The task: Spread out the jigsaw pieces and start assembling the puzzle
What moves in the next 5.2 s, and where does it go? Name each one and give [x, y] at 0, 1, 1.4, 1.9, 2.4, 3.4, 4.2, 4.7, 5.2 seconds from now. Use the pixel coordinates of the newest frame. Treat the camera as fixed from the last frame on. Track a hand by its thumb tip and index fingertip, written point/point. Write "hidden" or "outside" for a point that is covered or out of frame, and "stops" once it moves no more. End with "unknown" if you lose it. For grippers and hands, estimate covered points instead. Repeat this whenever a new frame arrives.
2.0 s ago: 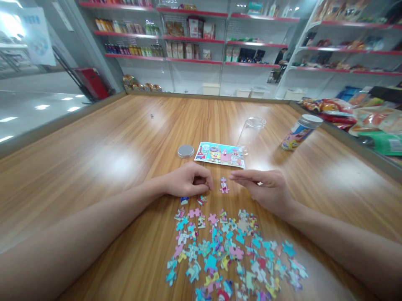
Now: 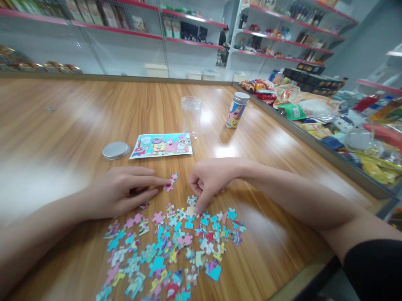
pink puzzle piece: [185, 240] [185, 240] [185, 240] [185, 240] [185, 240] [185, 240] [174, 249] [177, 211] [178, 186]
beige puzzle piece: [191, 212] [191, 212] [191, 212] [191, 212] [191, 212] [179, 188] [181, 199] stops
right hand: [197, 222]/[205, 199] [179, 212]/[207, 196] [181, 202]/[204, 195] [185, 152]/[206, 176] [180, 193]/[208, 186] [185, 191]/[194, 193] [184, 254]/[183, 250] [177, 242]/[182, 231] [181, 184]/[178, 180]

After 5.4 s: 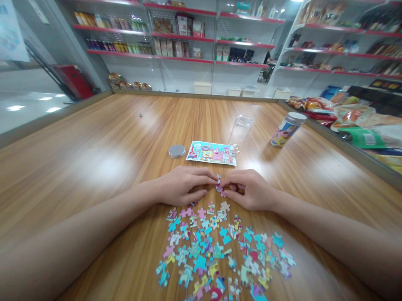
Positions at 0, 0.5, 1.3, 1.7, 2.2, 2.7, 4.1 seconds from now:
left hand: [205, 192]/[220, 187] [205, 192]/[220, 188] [205, 192]/[219, 188] [206, 193]/[218, 189] [205, 193]/[220, 189] [206, 193]/[221, 177] [206, 194]/[223, 188]
right hand: [225, 194]/[222, 191] [222, 194]/[225, 191] [222, 196]/[223, 193] [226, 196]/[217, 193] [224, 194]/[220, 185] [232, 182]/[236, 176] [224, 198]/[223, 191]

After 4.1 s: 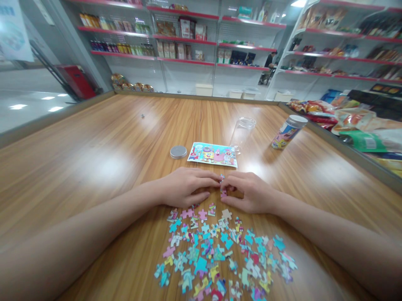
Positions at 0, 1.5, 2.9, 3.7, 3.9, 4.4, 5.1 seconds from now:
pink puzzle piece: [224, 193] [227, 181] [227, 183] [226, 182] [227, 183] [232, 180] [228, 181]
right hand: [225, 200]/[224, 192] [232, 183]/[228, 178] [239, 183]/[226, 176] [232, 182]/[221, 181] [231, 181]/[227, 177] [230, 181]/[234, 176] [232, 181]/[225, 176]

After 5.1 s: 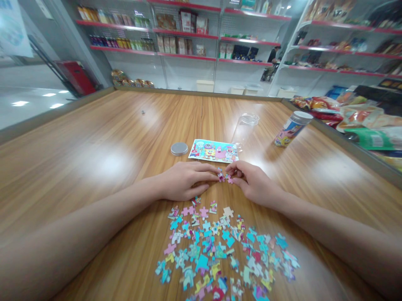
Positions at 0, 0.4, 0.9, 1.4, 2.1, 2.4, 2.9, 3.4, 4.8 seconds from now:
pink puzzle piece: [229, 179] [226, 180] [227, 180] [226, 179] [225, 181] [226, 183] [227, 186] stops
left hand: [207, 186]/[221, 182] [207, 187]/[221, 183] [207, 187]/[221, 182] [207, 187]/[221, 182] [205, 184]/[220, 179] [202, 183]/[206, 187] [207, 209]/[206, 196] [210, 209]/[209, 198] [209, 198]/[207, 200]
right hand: [233, 179]/[227, 174] [232, 180]/[225, 179] [234, 179]/[226, 179] [239, 177]/[226, 177] [239, 180]/[225, 176] [229, 187]/[219, 178] [228, 188]/[223, 184] [233, 185]/[226, 182] [235, 212]/[236, 211]

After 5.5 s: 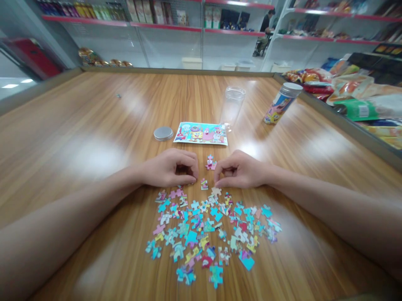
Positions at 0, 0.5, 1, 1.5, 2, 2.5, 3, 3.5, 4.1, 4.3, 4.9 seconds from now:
yellow and pink puzzle piece: [193, 253] [193, 253] [193, 253] [193, 253] [193, 260] [196, 263] [197, 261] [198, 259] [206, 160] [207, 161] [186, 167]
left hand: [196, 181]/[195, 182] [188, 147]/[184, 169] [195, 158]/[186, 176] [196, 159]/[185, 175] [194, 161]/[185, 177] [195, 161]/[185, 177] [194, 161]/[184, 177] [195, 161]/[185, 177] [198, 165]/[201, 163] [203, 167]/[205, 164] [186, 163]/[196, 164]
right hand: [216, 189]/[218, 184] [217, 179]/[220, 178] [216, 239]/[203, 243] [208, 252]/[211, 249] [201, 260]/[215, 250] [202, 271]/[218, 257] [216, 259]/[197, 264] [209, 259]/[205, 254] [214, 163]/[213, 164] [213, 161]/[213, 162] [222, 161]/[215, 159]

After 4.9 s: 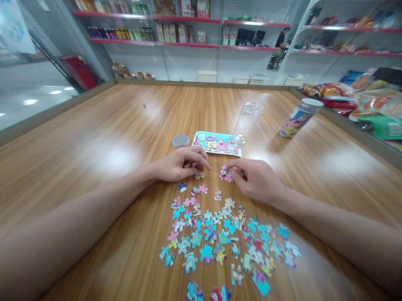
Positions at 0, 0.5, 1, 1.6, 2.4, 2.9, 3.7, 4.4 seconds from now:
yellow and pink puzzle piece: [200, 176] [205, 177] [209, 172] [216, 176] stops
left hand: [201, 172]/[210, 173] [205, 173]/[211, 174] [206, 176]/[213, 171] [212, 178]/[212, 173] [208, 179]/[225, 178] [210, 179]/[223, 179] [203, 192]/[211, 185] [209, 190]/[213, 182]
right hand: [235, 173]/[228, 169] [234, 173]/[227, 169] [234, 174]/[227, 170] [231, 175]/[226, 170] [232, 173]/[226, 171] [231, 174]/[226, 175] [230, 178]/[219, 174] [230, 181]/[220, 179]

